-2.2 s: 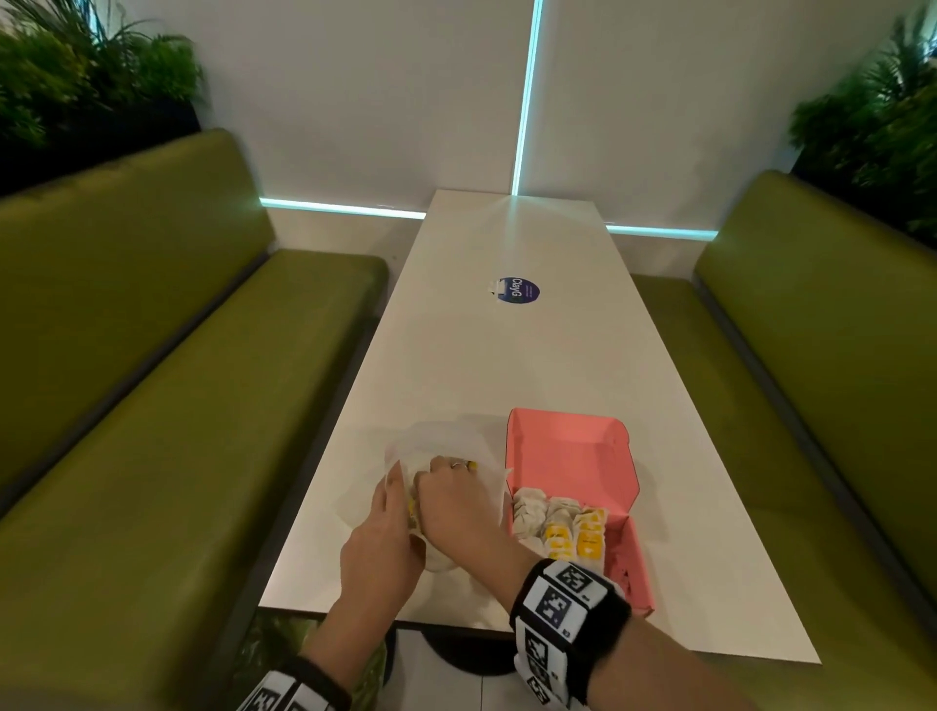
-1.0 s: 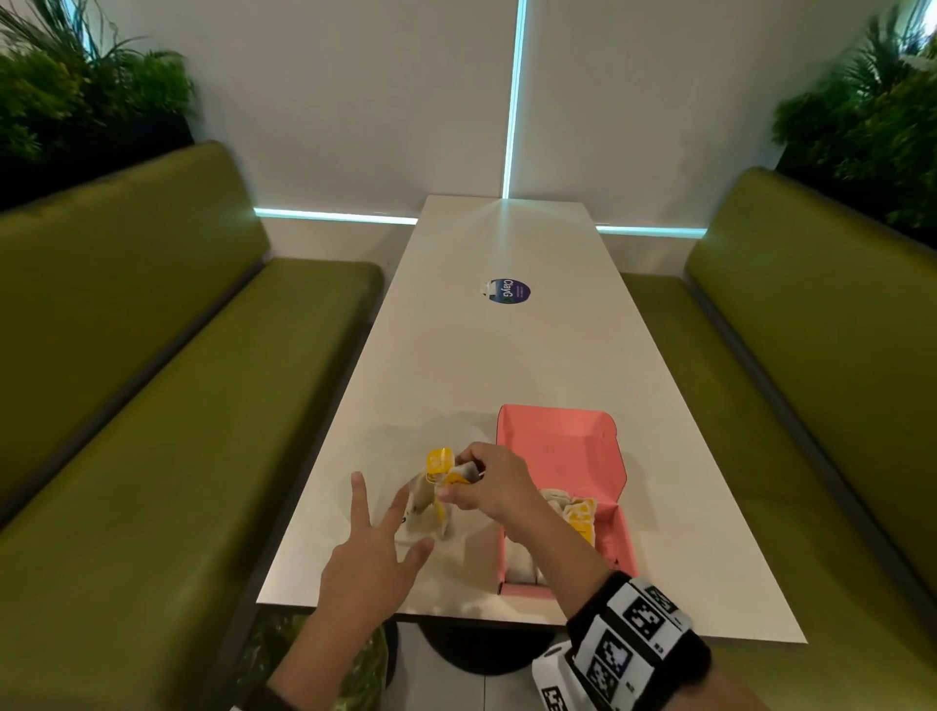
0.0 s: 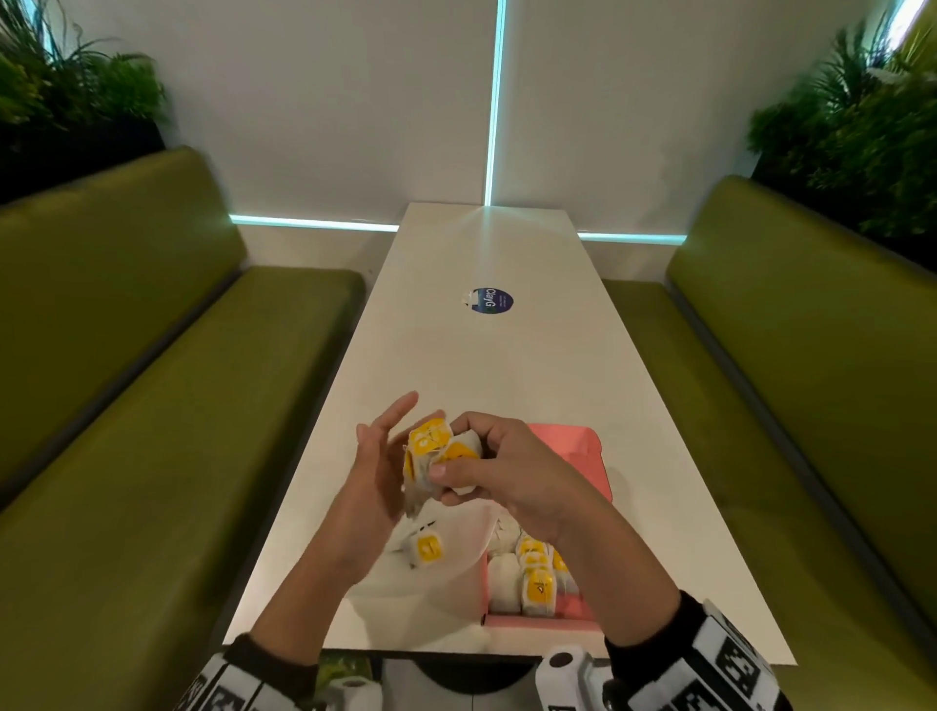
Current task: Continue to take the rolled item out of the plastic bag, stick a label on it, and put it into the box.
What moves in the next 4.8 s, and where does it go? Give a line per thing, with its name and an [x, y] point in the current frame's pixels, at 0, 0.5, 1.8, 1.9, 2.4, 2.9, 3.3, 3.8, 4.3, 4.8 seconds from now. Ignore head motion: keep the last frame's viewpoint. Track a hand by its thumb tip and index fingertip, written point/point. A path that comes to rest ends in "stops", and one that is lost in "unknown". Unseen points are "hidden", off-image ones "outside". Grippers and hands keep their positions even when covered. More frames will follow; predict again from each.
tea bag with yellow label: hidden hidden [476, 529] [477, 533] [540, 485] [550, 452] [536, 495] [527, 492] [538, 471] [541, 463]
bunch of yellow-labelled tea bags: [438, 454] [440, 481] [440, 512] [441, 514] [420, 523] [428, 510] [445, 484] [473, 496] [477, 511] [472, 510]
left hand: [367, 415]/[421, 395] [446, 463]/[464, 450] [444, 459]/[471, 493] [441, 460]/[469, 495] [442, 471]/[448, 494] [417, 444]/[446, 500] [479, 465]/[488, 441] [515, 478]/[518, 487] [526, 509]/[522, 486] [511, 502]/[517, 505]
right hand: [427, 473]/[432, 450] [429, 506]/[461, 452] [478, 524]/[465, 495] [478, 529]/[475, 517] [535, 476]/[552, 460] [550, 467]/[565, 463] [545, 485]/[543, 476] [525, 500]/[533, 482] [537, 470]/[541, 471] [541, 463]/[542, 461]

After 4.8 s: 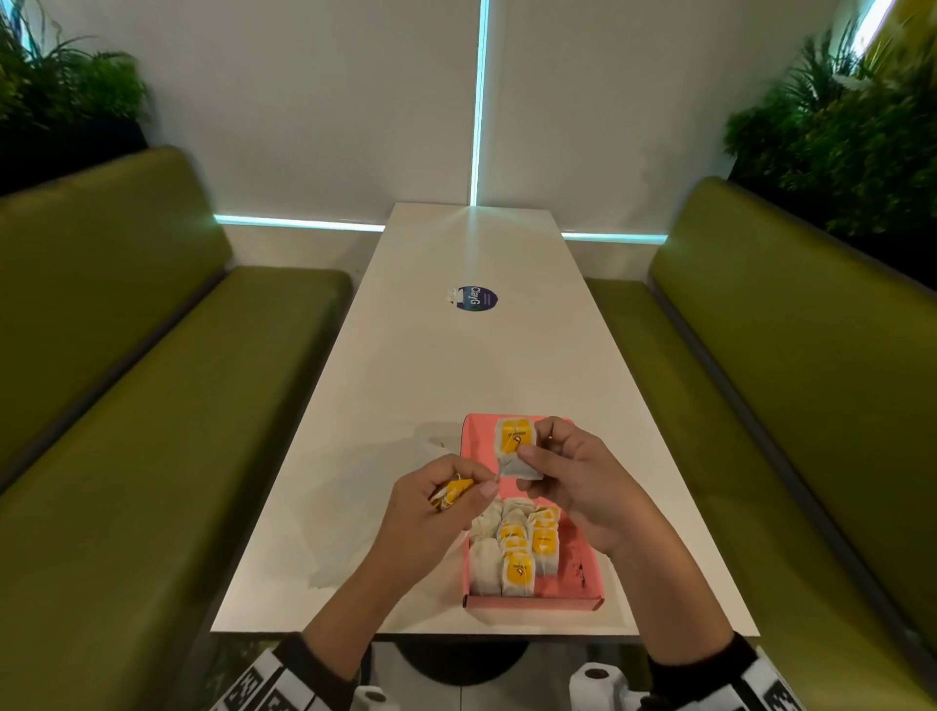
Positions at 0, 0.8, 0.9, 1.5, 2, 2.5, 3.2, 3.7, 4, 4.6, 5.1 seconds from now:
tea bag with yellow label: [517, 447] [511, 451] [507, 449] [526, 485] [551, 565] [545, 562] [540, 557] [540, 557] [541, 556] [543, 561] [546, 568]
bunch of yellow-labelled tea bags: [451, 493] [438, 494] [445, 482] [472, 506] [480, 594] [480, 596] [476, 592] [477, 592] [477, 590] [458, 557] [455, 525]
left hand: [488, 485]/[493, 486] [485, 483]/[483, 471] [488, 469]/[486, 451] [509, 501]/[508, 489] [493, 589]/[495, 572] [498, 588]/[497, 572] [498, 588]/[495, 576] [498, 588]/[500, 574] [497, 591]/[500, 578] [490, 580]/[479, 527] [484, 512]/[481, 516]
right hand: [516, 448]/[517, 445] [514, 451]/[515, 444] [508, 455]/[510, 446] [520, 505]/[528, 494] [553, 558]/[548, 541] [546, 547]/[548, 524] [536, 543]/[537, 542] [543, 570]/[543, 563] [544, 566]/[542, 560] [520, 541]/[524, 541] [499, 511]/[501, 516]

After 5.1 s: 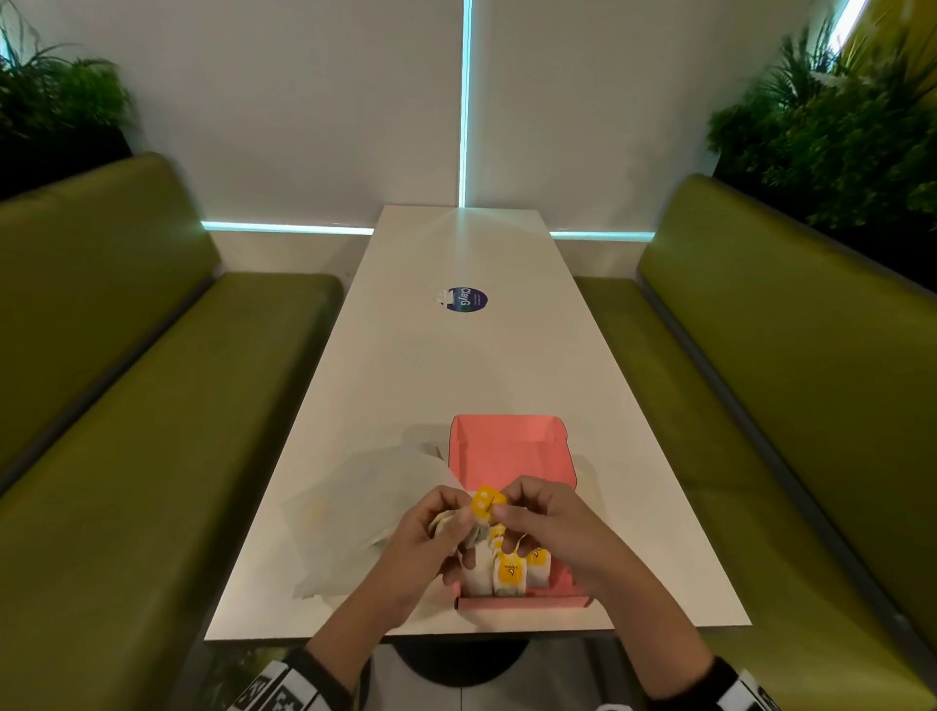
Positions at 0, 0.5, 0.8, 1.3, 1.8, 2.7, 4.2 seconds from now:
tea bag with yellow label: [488, 509] [490, 505] [483, 517] [487, 529] [498, 517] [520, 487] [475, 477]
bunch of yellow-labelled tea bags: [447, 525] [448, 516] [436, 507] [418, 491] [445, 505] [424, 493] [435, 491]
left hand: [475, 511]/[473, 515] [480, 508]/[477, 512] [462, 486]/[469, 500] [441, 466]/[451, 481] [487, 496]/[496, 493] [454, 464]/[460, 485] [468, 469]/[471, 465]
right hand: [491, 510]/[492, 514] [495, 498]/[500, 494] [482, 532]/[483, 496] [497, 546]/[487, 526] [510, 526]/[499, 500] [523, 481]/[537, 482] [502, 487]/[503, 508]

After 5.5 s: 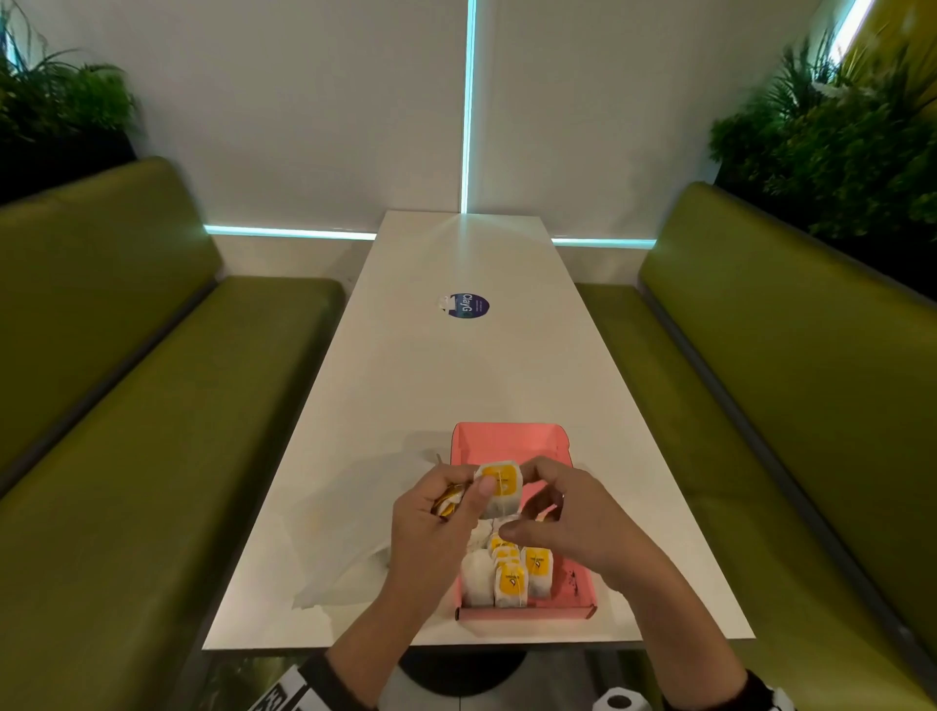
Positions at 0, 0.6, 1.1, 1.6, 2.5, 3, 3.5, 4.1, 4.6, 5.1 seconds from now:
tea bag with yellow label: [499, 487] [547, 500] [549, 556] [540, 586] [538, 576] [534, 573] [541, 580] stops
tea bag with yellow label: hidden hidden hidden hidden hidden hidden hidden hidden [498, 505] [500, 581]
bunch of yellow-labelled tea bags: [448, 504] [460, 533] [476, 598] [475, 598] [475, 601] [475, 601] [473, 551] [482, 536] [484, 544] [474, 536]
left hand: [485, 482]/[489, 476] [493, 528]/[495, 525] [498, 601]/[503, 588] [497, 597]/[504, 587] [493, 592]/[504, 583] [496, 602]/[507, 591] [501, 576]/[490, 505] [510, 540]/[480, 465] [501, 550]/[496, 500] [457, 493]/[446, 531]
right hand: [498, 528]/[501, 489] [561, 506]/[562, 502] [545, 586]/[547, 554] [558, 578]/[550, 586] [540, 554]/[537, 550] [533, 563]/[534, 560] [499, 530]/[502, 536] [469, 518]/[490, 519] [501, 498]/[501, 484] [512, 557]/[514, 549]

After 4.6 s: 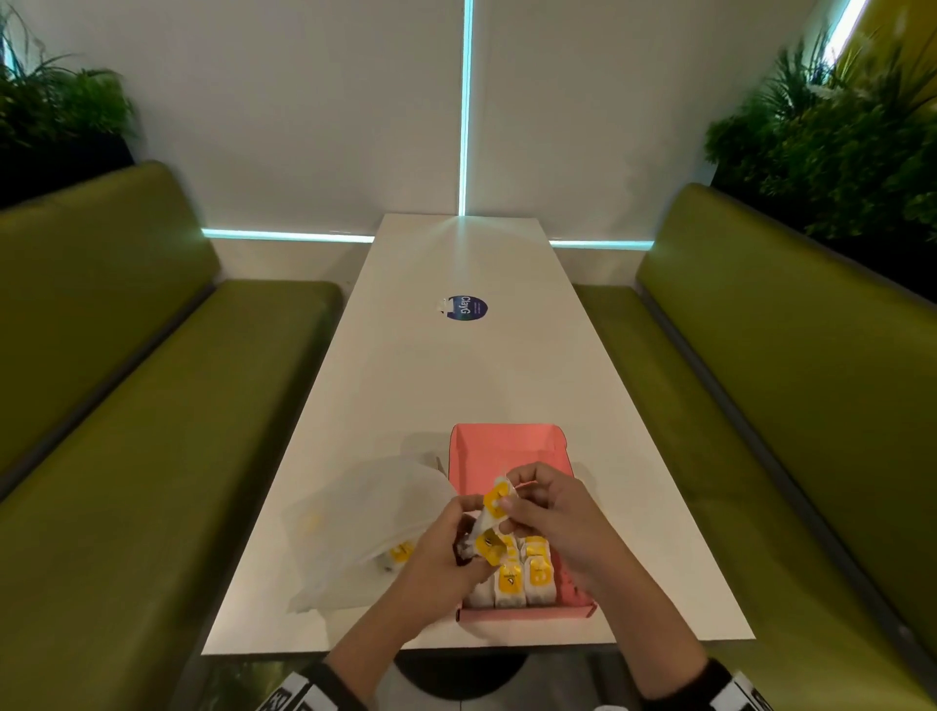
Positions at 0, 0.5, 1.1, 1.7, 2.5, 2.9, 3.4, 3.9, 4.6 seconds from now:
tea bag with yellow label: [496, 507] [499, 584] [510, 537] [512, 517] [521, 502] [530, 477] [533, 473] [518, 472] [534, 453]
bunch of yellow-labelled tea bags: [483, 547] [473, 538] [460, 528] [454, 507] [454, 510] [471, 534] [465, 527] [462, 513] [463, 534]
left hand: [500, 553]/[495, 503] [456, 496]/[445, 534] [502, 517]/[508, 508] [499, 496]/[491, 452] [489, 501]/[488, 504] [517, 534]/[529, 516] [507, 523]/[528, 510] [497, 501]/[507, 479] [513, 511]/[527, 492]
right hand: [500, 501]/[499, 487] [510, 560]/[513, 552] [508, 513]/[510, 497] [506, 514]/[512, 517] [520, 496]/[523, 509] [530, 469]/[528, 482] [532, 463]/[523, 471] [524, 472]/[511, 472] [540, 449]/[532, 452]

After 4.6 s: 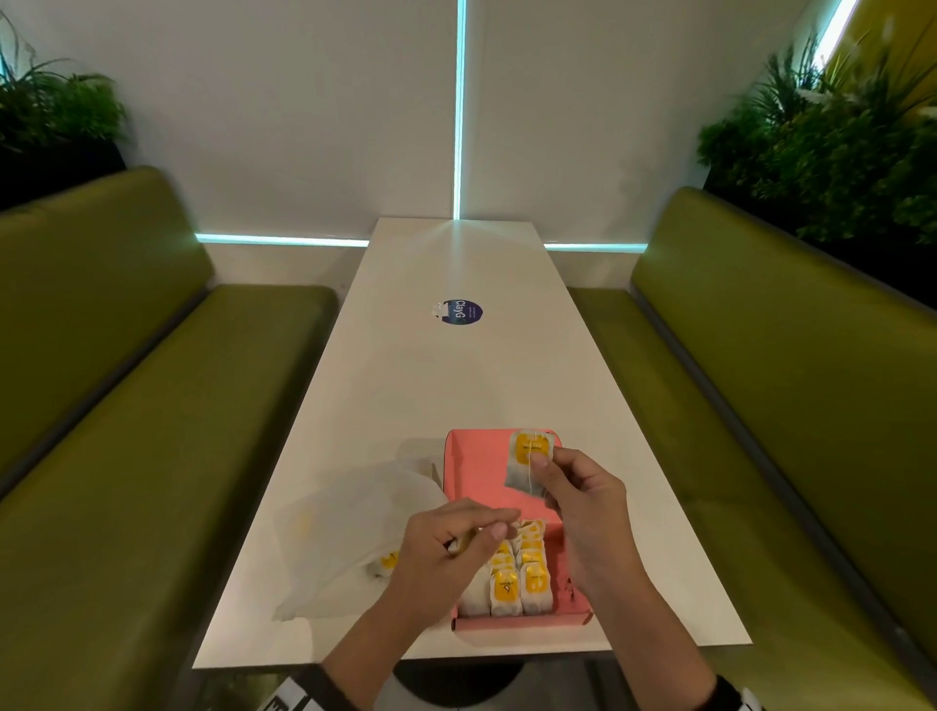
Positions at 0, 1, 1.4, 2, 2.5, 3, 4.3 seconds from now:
tea bag with yellow label: [530, 460] [563, 509] [560, 574] [544, 595] [536, 593] [535, 589] [530, 580]
bunch of yellow-labelled tea bags: [458, 544] [504, 528] hidden hidden hidden hidden hidden
left hand: [508, 521]/[523, 501] [542, 525]/[539, 510] [538, 580]/[535, 535] [537, 579]/[529, 539] [525, 581]/[523, 531] [521, 578]/[529, 522] [506, 609]/[507, 579]
right hand: [535, 456]/[527, 460] [553, 526]/[554, 514] [550, 584]/[559, 578] [546, 589]/[538, 590] [528, 592]/[546, 602] [531, 584]/[535, 577] [531, 564]/[534, 563]

